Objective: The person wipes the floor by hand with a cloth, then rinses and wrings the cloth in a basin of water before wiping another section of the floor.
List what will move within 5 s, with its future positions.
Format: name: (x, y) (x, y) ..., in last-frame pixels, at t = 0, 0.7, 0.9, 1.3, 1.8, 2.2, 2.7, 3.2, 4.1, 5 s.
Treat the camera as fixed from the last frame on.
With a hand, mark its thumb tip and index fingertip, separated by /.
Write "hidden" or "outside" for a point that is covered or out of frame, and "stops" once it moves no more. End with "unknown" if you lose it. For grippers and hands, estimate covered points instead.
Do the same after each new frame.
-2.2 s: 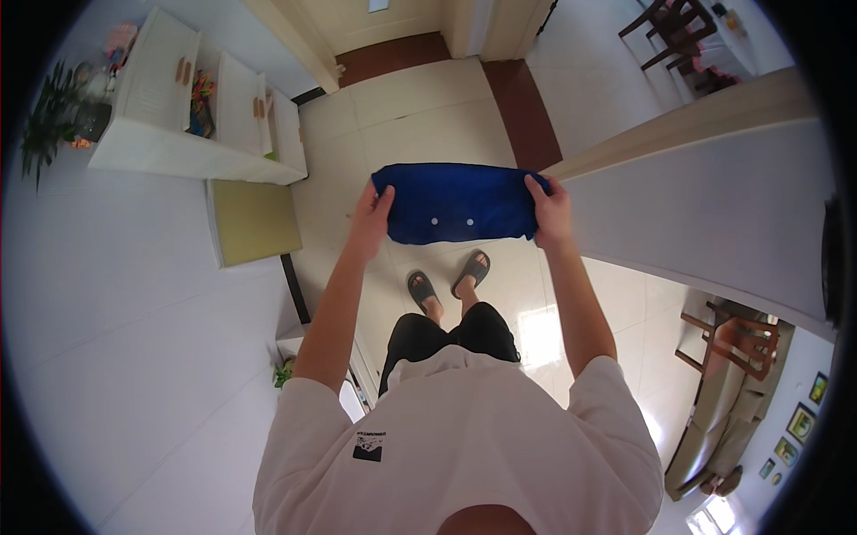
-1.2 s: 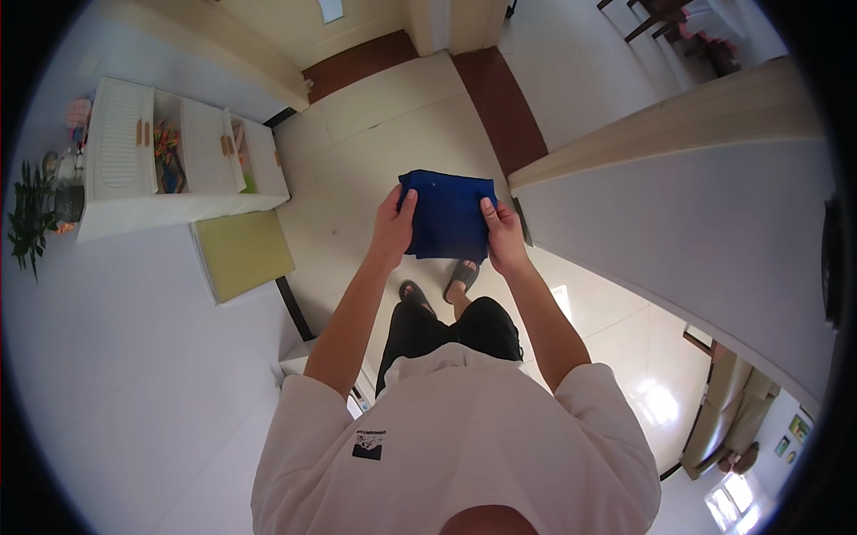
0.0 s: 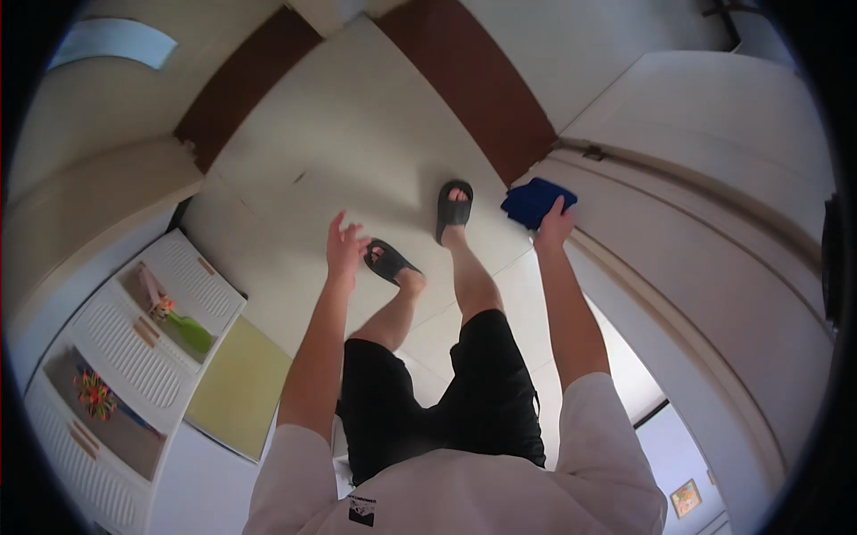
blue cleaning cloth: (537, 203) (490, 132) (498, 139) (511, 145) (489, 122) (544, 138) (524, 150) (502, 126) (477, 104) (511, 59)
left hand: (352, 222)/(345, 211) (361, 131)/(344, 118) stops
right hand: (561, 195)/(553, 199) (481, 136)/(496, 120) (482, 150)/(496, 131) (490, 147)/(513, 128) (466, 130)/(485, 110) (530, 124)/(556, 126) (509, 148)/(532, 137) (480, 133)/(500, 114) (459, 118)/(463, 94) (490, 55)/(505, 39)

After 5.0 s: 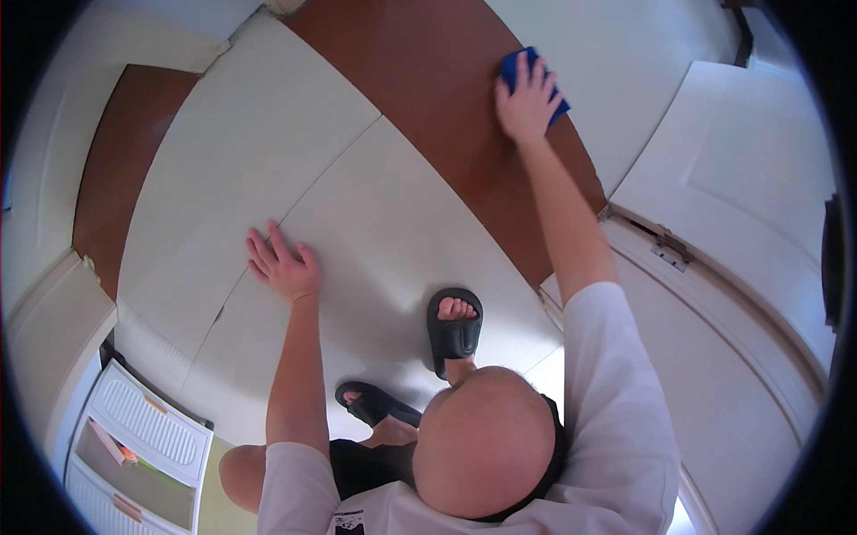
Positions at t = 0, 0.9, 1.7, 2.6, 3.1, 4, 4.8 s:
blue cleaning cloth: (533, 88) (479, 68) (428, 55) (285, 112) (368, 18) outside (533, 260)
right hand: (497, 81)/(523, 53) (439, 65)/(454, 31) (387, 67)/(389, 29) (275, 154)/(247, 125) (330, 34)/(329, 5) (425, 7)/outside (515, 260)/(539, 241)

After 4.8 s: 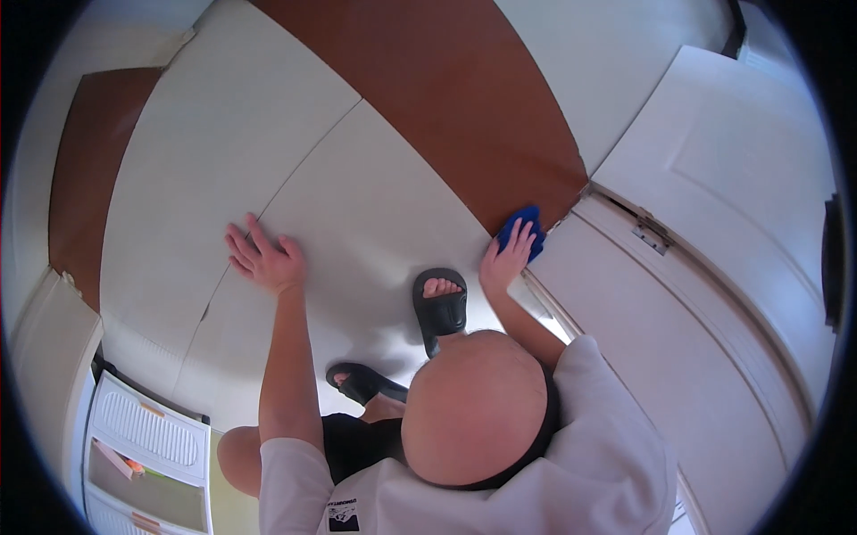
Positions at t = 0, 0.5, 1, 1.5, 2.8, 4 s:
blue cleaning cloth: (520, 235) (352, 101) (370, 148) (358, 121) (234, 99) (201, 183)
left hand: (279, 235)/(246, 214) (285, 232)/(253, 209) (301, 233)/(259, 211) (231, 307)/(205, 287) (217, 311)/(189, 298) (214, 303)/(181, 298)
right hand: (501, 235)/(525, 217) (318, 143)/(305, 99) (360, 197)/(335, 162) (365, 164)/(327, 138) (236, 131)/(212, 104) (203, 206)/(176, 187)

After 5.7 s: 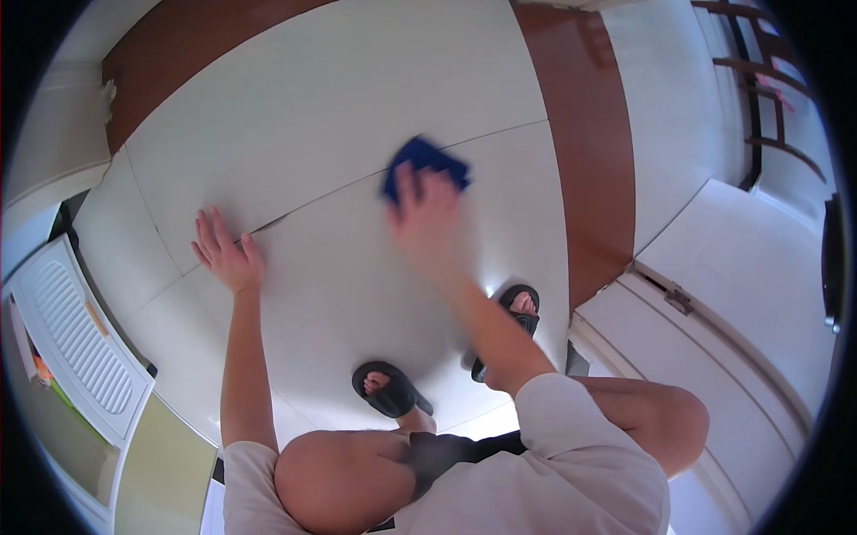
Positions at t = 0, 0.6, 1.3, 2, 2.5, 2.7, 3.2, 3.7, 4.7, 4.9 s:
blue cleaning cloth: (426, 174) (529, 225) (472, 202) (436, 151) (458, 91) (561, 95) (184, 161) (487, 93) (534, 88) (381, 31)
left hand: (248, 226)/(217, 202) (250, 223)/(225, 198) (246, 223)/(224, 198) (243, 228)/(217, 205) (160, 251)/(136, 251) (173, 237)/(148, 238) (175, 237)/(151, 237) unknown
right hand: (410, 200)/(426, 163) (510, 244)/(521, 220) (450, 222)/(460, 192) (411, 172)/(413, 146) (447, 109)/(458, 81) (543, 78)/(564, 72) (180, 190)/(162, 179) (468, 84)/(490, 66) (515, 79)/(535, 63) (365, 47)/(372, 22)

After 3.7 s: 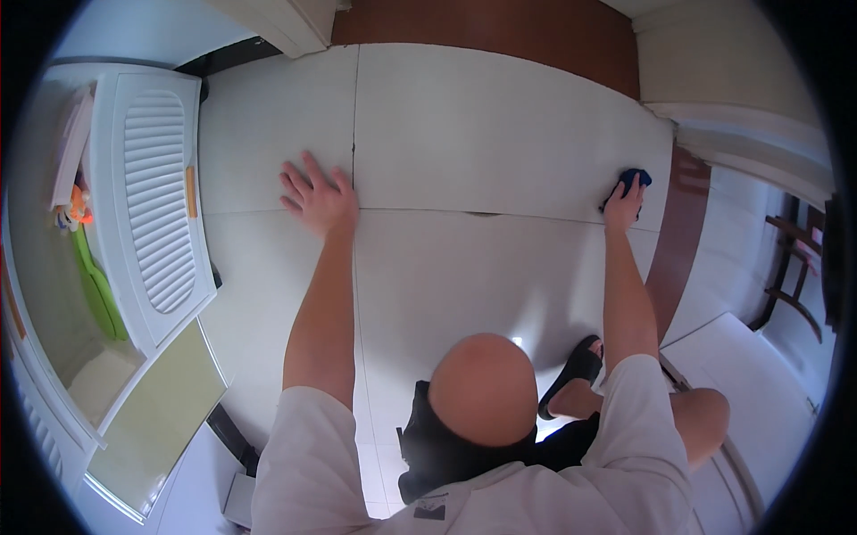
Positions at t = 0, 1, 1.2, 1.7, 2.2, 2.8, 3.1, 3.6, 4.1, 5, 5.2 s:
blue cleaning cloth: (628, 191) (661, 205) (598, 115) (623, 71) (445, 22) outside outside (487, 61) (549, 58) (666, 157) (536, 103)
right hand: (621, 179)/(637, 173) (653, 193)/(668, 188) (582, 118)/(595, 105) (613, 78)/(618, 60) (446, 39)/(433, 21) outside (363, 12)/outside (497, 76)/(481, 49) (544, 72)/(542, 49) (653, 150)/(660, 138) (532, 128)/(526, 104)

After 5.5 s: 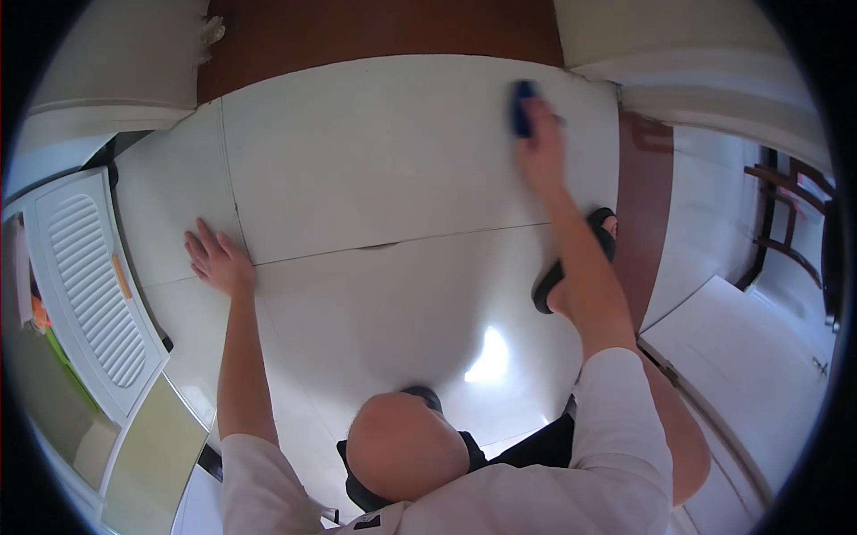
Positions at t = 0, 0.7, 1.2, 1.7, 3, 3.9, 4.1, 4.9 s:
blue cleaning cloth: (528, 110) (297, 232) (507, 159) (412, 199) (620, 252) (493, 226) (542, 210) (375, 153)
right hand: (529, 135)/(527, 103) (308, 252)/(278, 235) (498, 178)/(507, 149) (419, 227)/(412, 199) (616, 258)/(634, 242) (487, 249)/(504, 219) (534, 224)/(547, 198) (379, 173)/(362, 142)

